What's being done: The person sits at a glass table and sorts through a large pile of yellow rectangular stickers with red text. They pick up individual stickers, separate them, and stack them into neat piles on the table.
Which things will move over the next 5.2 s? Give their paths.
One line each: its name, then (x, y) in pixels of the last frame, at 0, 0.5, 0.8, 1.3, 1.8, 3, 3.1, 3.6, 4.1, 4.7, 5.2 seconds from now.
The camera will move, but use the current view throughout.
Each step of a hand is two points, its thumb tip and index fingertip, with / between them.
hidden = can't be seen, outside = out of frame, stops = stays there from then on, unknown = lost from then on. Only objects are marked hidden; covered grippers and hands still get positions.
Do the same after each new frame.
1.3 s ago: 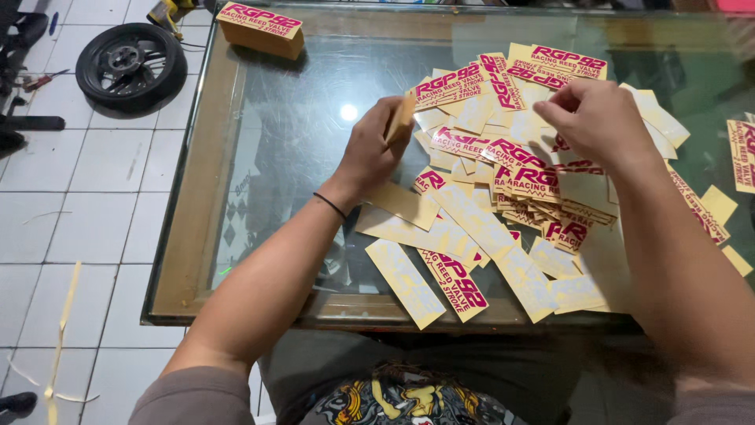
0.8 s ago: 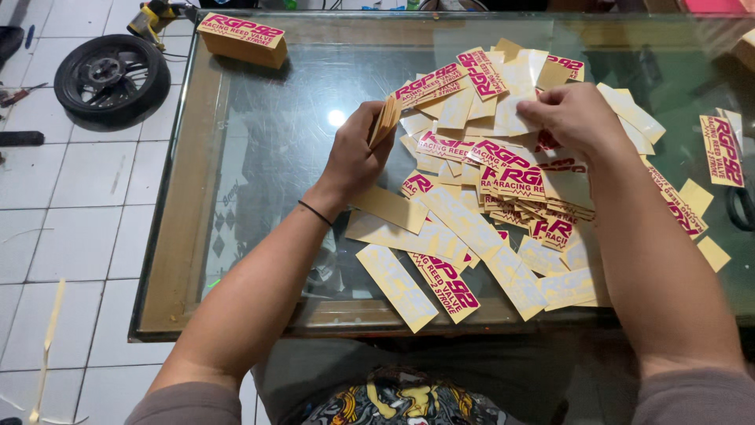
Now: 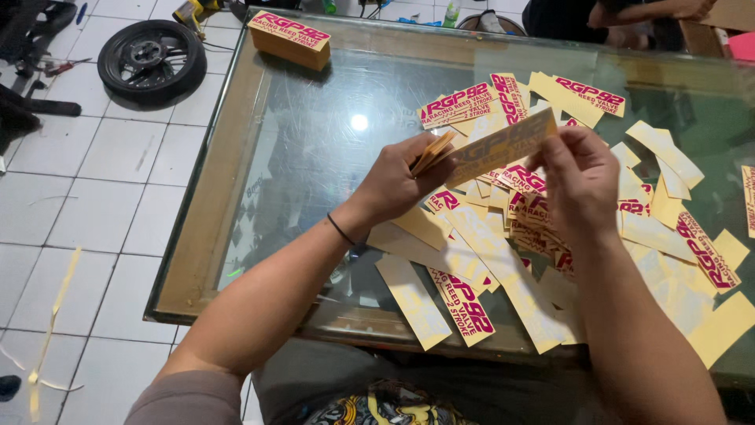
small stack of yellow stickers: (433, 152) (406, 123) (408, 124) (394, 133) (392, 118) (396, 125) (398, 126) (388, 117) (376, 134) (392, 127) (365, 118)
yellow sticker with silver-white lettering: (500, 146) (482, 144) (482, 149) (447, 116) hidden hidden hidden hidden hidden hidden hidden
yellow sticker with silver-white lettering: hidden hidden hidden hidden (543, 131) (487, 130) (487, 132) (483, 120) (402, 113) hidden hidden
left hand: (457, 170)/(449, 170) (430, 134)/(430, 147) (432, 136)/(428, 150) (431, 140)/(431, 125) (427, 142)/(412, 123) (436, 140)/(435, 152) (437, 142)/(436, 152) (426, 136)/(428, 144) (402, 115)/(405, 112) (416, 133)/(413, 129) (358, 93)/(395, 112)
right hand: (543, 149)/(537, 146) (542, 163)/(532, 170) (557, 155)/(542, 149) (492, 163)/(486, 160) (559, 132)/(568, 144) (624, 96)/(568, 103) (598, 99)/(562, 99) (532, 97)/(521, 95) (447, 143)/(446, 144) (429, 144)/(397, 98) (390, 158)/(387, 128)

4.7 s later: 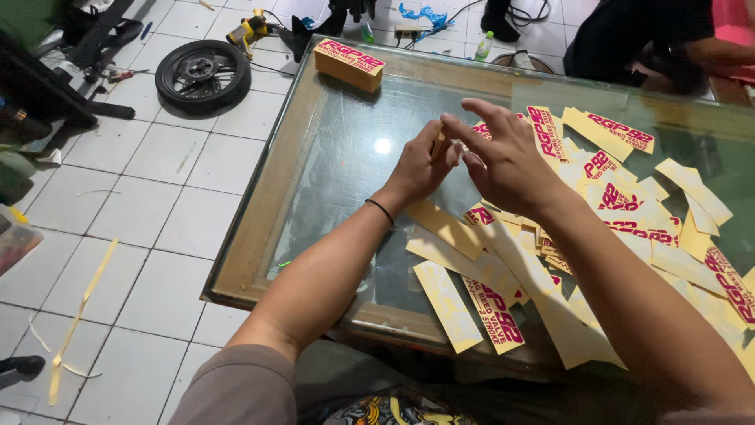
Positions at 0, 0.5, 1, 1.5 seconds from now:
small stack of yellow stickers: (440, 144) (416, 135) (430, 151) (480, 153)
left hand: (461, 151)/(457, 148) (413, 112)/(442, 131) (387, 102)/(376, 90) (472, 148)/(469, 134)
right hand: (472, 161)/(450, 118) (433, 172)/(434, 144) (452, 169)/(451, 175) (486, 172)/(490, 181)

